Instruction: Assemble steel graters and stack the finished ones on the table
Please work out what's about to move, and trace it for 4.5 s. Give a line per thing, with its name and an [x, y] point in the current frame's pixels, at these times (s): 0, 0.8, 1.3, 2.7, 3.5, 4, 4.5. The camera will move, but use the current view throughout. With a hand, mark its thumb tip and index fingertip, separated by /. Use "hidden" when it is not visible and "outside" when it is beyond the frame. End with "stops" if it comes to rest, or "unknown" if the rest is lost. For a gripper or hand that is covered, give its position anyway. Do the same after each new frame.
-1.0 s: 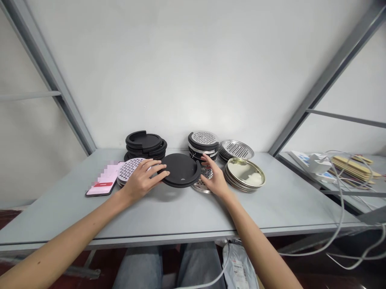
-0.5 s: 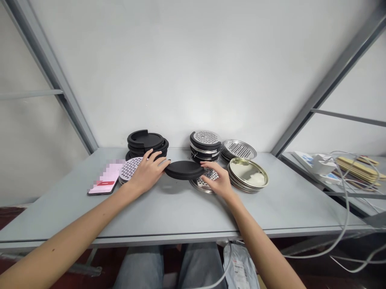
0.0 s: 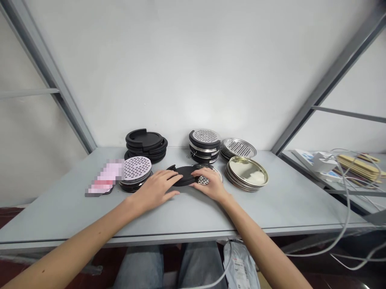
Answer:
black round plastic holder: [182, 175] [173, 186] [178, 175] [185, 179] stops
round steel grater: [206, 177] [205, 174] [193, 175] [188, 178] stops
left hand: [177, 192]/[182, 176] [154, 197]/[165, 197] [167, 178]/[177, 177] [177, 194]/[178, 174] [178, 195]/[173, 167] stops
right hand: [191, 184]/[191, 176] [204, 183]/[197, 171] [192, 192]/[182, 184] [193, 198]/[192, 171] [195, 197]/[196, 165] stops

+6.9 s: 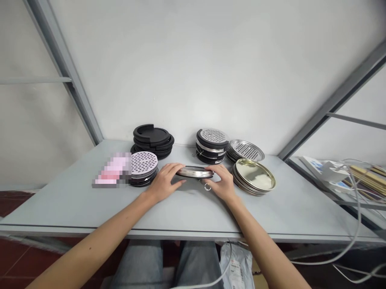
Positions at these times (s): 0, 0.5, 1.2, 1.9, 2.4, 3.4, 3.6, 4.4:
black round plastic holder: [195, 173] [192, 172] [191, 170] [192, 171] [193, 171] [192, 171] [193, 171] [204, 141]
round steel grater: [195, 172] [193, 169] [192, 169] [192, 169] [193, 169] [193, 169] [193, 169] [203, 139]
left hand: [182, 179]/[185, 167] [181, 175]/[182, 166] [177, 175]/[183, 165] [178, 176]/[184, 166] [179, 176]/[185, 166] [180, 178]/[182, 166] [180, 177]/[183, 166] [173, 170]/[178, 158]
right hand: [205, 176]/[204, 170] [207, 173]/[206, 164] [207, 174]/[204, 162] [205, 177]/[201, 162] [206, 176]/[202, 162] [205, 177]/[202, 166] [205, 177]/[202, 166] [222, 154]/[217, 144]

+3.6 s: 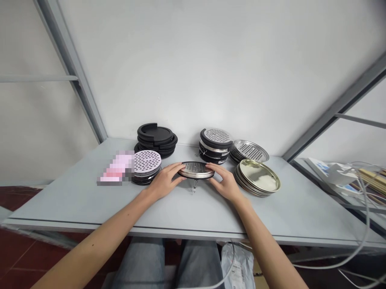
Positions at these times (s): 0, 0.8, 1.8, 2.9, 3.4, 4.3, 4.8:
black round plastic holder: [196, 170] [209, 141] [219, 134] [219, 133] [220, 133] [217, 131] [216, 132]
round steel grater: [197, 169] [208, 138] [219, 131] [219, 130] [220, 130] [217, 129] [216, 129]
left hand: [184, 176]/[186, 166] [177, 169]/[181, 158] [180, 173]/[184, 178] [184, 178]/[185, 179] stops
right hand: [208, 177]/[206, 166] [227, 153]/[222, 144] [228, 144]/[226, 136] [220, 146]/[222, 132] [214, 141]/[215, 133] [216, 139]/[213, 132] [206, 134]/[216, 130]

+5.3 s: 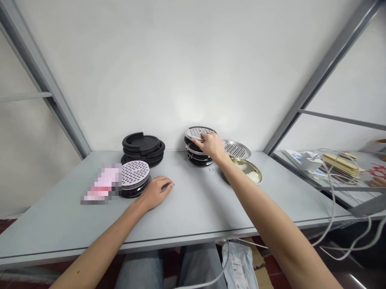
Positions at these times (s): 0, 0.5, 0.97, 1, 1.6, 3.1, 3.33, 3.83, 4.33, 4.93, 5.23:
left hand: [172, 184]/[174, 187] [172, 184]/[174, 186] [172, 185]/[175, 187] [172, 185]/[174, 187] [173, 185]/[175, 187] [198, 158]/[182, 144] [204, 153]/[187, 139] [204, 152]/[191, 137] unknown
right hand: [193, 138]/[201, 142] [204, 136]/[204, 131] [195, 161]/[192, 152] [195, 158]/[194, 147] [198, 147]/[199, 136] [221, 133]/[226, 130] [217, 133]/[217, 134] [216, 133]/[216, 137] [223, 135]/[225, 132] [187, 174]/[183, 174] [190, 175]/[187, 176]

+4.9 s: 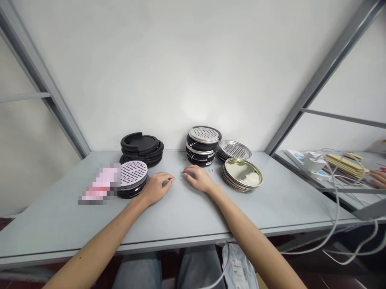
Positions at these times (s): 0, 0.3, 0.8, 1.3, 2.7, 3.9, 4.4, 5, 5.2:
gold metal plate: [244, 173] [244, 173] [244, 173] [244, 173] [243, 167] [186, 181] stops
left hand: [173, 180]/[176, 182] [173, 182]/[177, 182] [173, 184]/[176, 181] [173, 184]/[175, 181] [173, 184]/[175, 182] [174, 182]/[177, 177] [151, 173]/[136, 153] [142, 176]/[130, 154] [140, 176]/[129, 152]
right hand: [186, 175]/[182, 174] [189, 175]/[186, 176] [190, 175]/[187, 176] [219, 172]/[216, 168] [237, 174]/[238, 176] [187, 173]/[185, 177] [190, 171]/[189, 173] [200, 159]/[191, 169] [208, 154]/[190, 167]

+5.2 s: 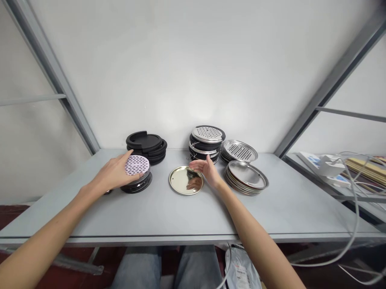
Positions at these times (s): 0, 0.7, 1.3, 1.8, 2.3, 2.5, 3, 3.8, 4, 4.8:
pink perforated grater disc: [135, 165] [182, 172] [189, 164] [193, 160] [189, 160] [187, 167] [185, 178] stops
left hand: [142, 172]/[132, 149] [182, 188]/[183, 160] [177, 183]/[174, 159] [170, 174]/[173, 165] [174, 179]/[176, 169] [177, 188]/[176, 167] [177, 198]/[179, 169] [181, 196]/[179, 176] [181, 196]/[179, 175] [181, 195]/[179, 179]
right hand: [209, 153]/[191, 165] [206, 154]/[196, 159] [201, 161]/[200, 157] [205, 158]/[204, 154] [202, 160]/[202, 158] [199, 164]/[199, 162] [194, 172]/[194, 170] [196, 171]/[194, 172] [195, 171]/[192, 172] [190, 177]/[189, 171]

